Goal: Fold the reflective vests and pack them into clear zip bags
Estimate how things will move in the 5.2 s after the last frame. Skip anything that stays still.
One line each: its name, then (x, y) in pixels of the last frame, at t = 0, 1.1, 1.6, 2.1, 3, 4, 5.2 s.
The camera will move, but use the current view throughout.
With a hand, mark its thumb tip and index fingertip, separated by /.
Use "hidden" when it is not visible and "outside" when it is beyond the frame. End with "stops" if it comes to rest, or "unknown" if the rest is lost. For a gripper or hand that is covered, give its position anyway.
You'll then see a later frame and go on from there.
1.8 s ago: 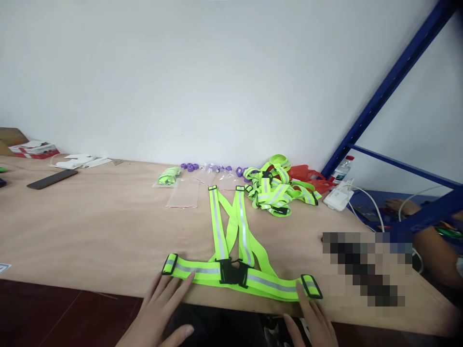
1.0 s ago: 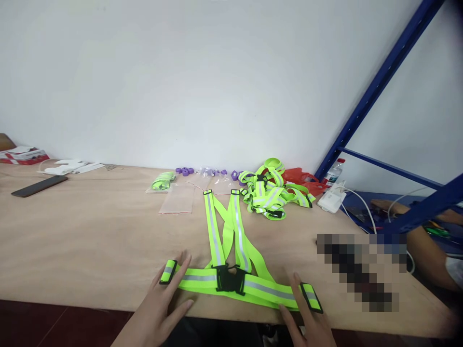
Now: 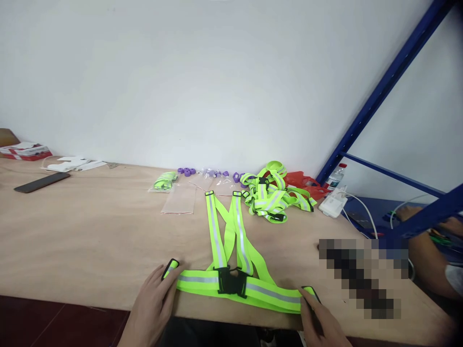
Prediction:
neon green reflective strap vest: (234, 266) (234, 261) (239, 253) (239, 254) (238, 253) (235, 241) (236, 241)
left hand: (172, 280)/(186, 264) (180, 254)/(187, 243) (263, 307)/(273, 285) (252, 292)/(258, 284) (239, 306)/(260, 282) (257, 312)/(265, 280) (225, 276)/(232, 268)
right hand: (307, 310)/(292, 294) (298, 299)/(287, 284) (294, 301)/(285, 288) (294, 304)/(287, 285) (301, 300)/(287, 284) (235, 264)/(230, 266) (238, 280)/(229, 274)

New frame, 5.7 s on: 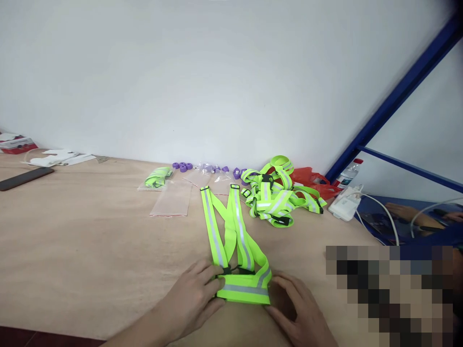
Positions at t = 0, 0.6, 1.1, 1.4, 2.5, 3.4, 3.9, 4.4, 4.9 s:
neon green reflective strap vest: (234, 253) (233, 252) (233, 251) (233, 253) (233, 253) (234, 255) (229, 265) (230, 268) (231, 280)
left hand: (223, 297)/(227, 288) (221, 299)/(224, 295) (221, 300)/(223, 294) (216, 298)/(218, 293) (216, 298)/(221, 295) (214, 303)/(221, 298) (207, 326)/(220, 300) (210, 322)/(223, 300) outside/(219, 323)
right hand: (271, 299)/(270, 281) (262, 296)/(259, 285) (262, 302)/(259, 286) (265, 307)/(259, 291) (263, 305)/(250, 278) (254, 310)/(246, 272) (244, 331)/(232, 295) (244, 329)/(232, 297) outside/(236, 316)

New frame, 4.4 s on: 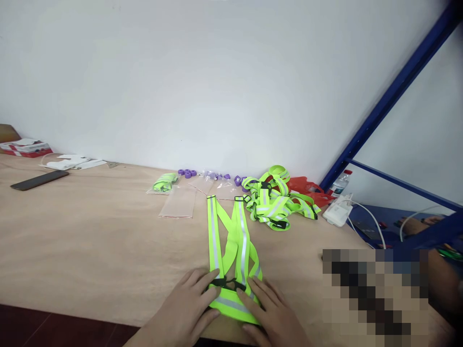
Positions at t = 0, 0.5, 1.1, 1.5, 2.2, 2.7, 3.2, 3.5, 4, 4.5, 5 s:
neon green reflective strap vest: (233, 264) (233, 275) (234, 279) (234, 278) (234, 263) (235, 266) (236, 267) stops
left hand: (215, 310)/(227, 292) (215, 340)/(223, 313) (223, 345)/(217, 319) (221, 341)/(226, 317) (227, 284)/(219, 292) (228, 274)/(225, 283) (227, 275)/(226, 277) (231, 321)/(233, 275) (223, 323)/(232, 280) (230, 332)/(233, 278) (234, 329)/(234, 280)
right hand: (245, 322)/(235, 291) (244, 343)/(239, 307) (251, 342)/(242, 313) (248, 338)/(242, 311) (257, 294)/(252, 288) (259, 287)/(254, 288) (260, 291)/(252, 280) (248, 327)/(251, 282) (247, 314)/(251, 282) (243, 323)/(254, 288) (239, 326)/(246, 288)

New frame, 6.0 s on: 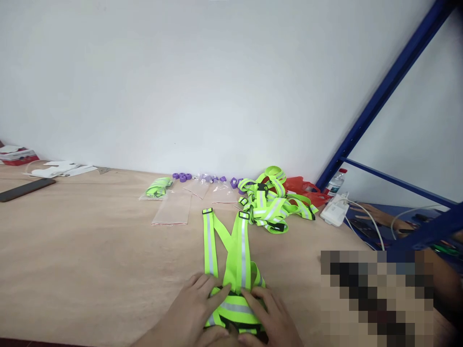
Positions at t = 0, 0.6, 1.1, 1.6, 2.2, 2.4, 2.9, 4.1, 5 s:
neon green reflective strap vest: (232, 280) (234, 283) (235, 285) (235, 285) (236, 272) (235, 273) (236, 273) (236, 270) (232, 271)
left hand: (230, 335)/(236, 290) (227, 341)/(234, 301) (228, 341)/(237, 311) (234, 343)/(237, 309) (233, 298)/(230, 300) (230, 289)/(228, 290) (229, 289)/(231, 271) (234, 268)/(233, 288) (225, 261)/(222, 275)
right hand: (240, 333)/(240, 291) (245, 326)/(242, 300) unknown

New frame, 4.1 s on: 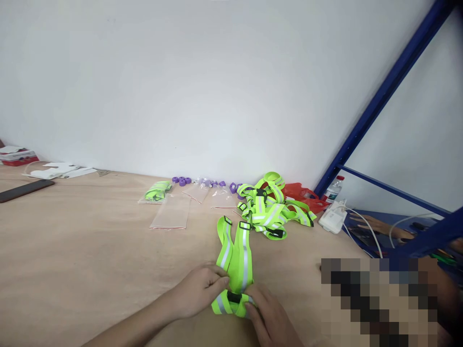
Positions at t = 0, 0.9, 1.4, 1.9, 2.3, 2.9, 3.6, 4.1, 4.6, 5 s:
neon green reflective strap vest: (234, 277) (230, 279) (229, 278) (225, 274) (230, 276) (231, 279) (230, 280) (230, 280) (230, 265) (228, 265)
left hand: (232, 275)/(231, 296) (223, 267)/(219, 282) (226, 314)/(229, 288) (222, 313)/(228, 288) (225, 314)/(229, 287) (225, 317)/(227, 286) (220, 324)/(227, 287) (221, 300)/(222, 284) (222, 260)/(221, 265) (222, 257)/(221, 256)
right hand: (249, 300)/(242, 305) (246, 283)/(240, 278) (242, 275)/(241, 280) (227, 295)/(233, 262) (240, 320)/(235, 286) (256, 324)/(243, 286) (256, 307)/(242, 290) (250, 302)/(239, 293) (242, 260)/(244, 269) (248, 271)/(233, 268)

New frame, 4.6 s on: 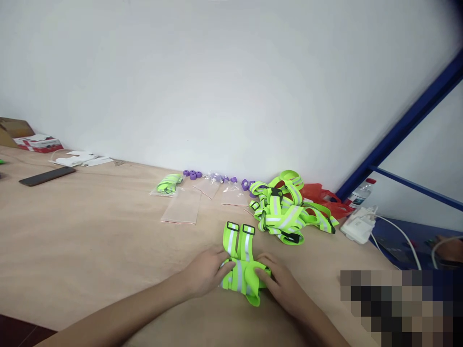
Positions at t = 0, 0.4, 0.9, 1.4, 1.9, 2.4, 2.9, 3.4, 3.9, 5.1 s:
neon green reflective strap vest: (241, 268) (239, 267) (238, 263) (236, 253) (237, 246) (236, 244) (237, 243) (239, 248) (244, 270) (242, 256)
left hand: (233, 262)/(231, 267) (232, 258)/(232, 257) (231, 289)/(235, 266) (234, 261)/(231, 262) (234, 237)/(232, 240) (233, 228)/(231, 220) (232, 228)/(227, 227) (239, 247)/(234, 237) (243, 287)/(250, 262) (244, 269)/(241, 253)
right hand: (255, 265)/(256, 274) (261, 278)/(244, 271) (253, 277)/(245, 267) (248, 265)/(245, 258) (246, 239)/(245, 241) (244, 231)/(241, 222) (244, 231)/(240, 221) (244, 233)/(238, 234) (240, 260)/(241, 248) (238, 269)/(237, 245)

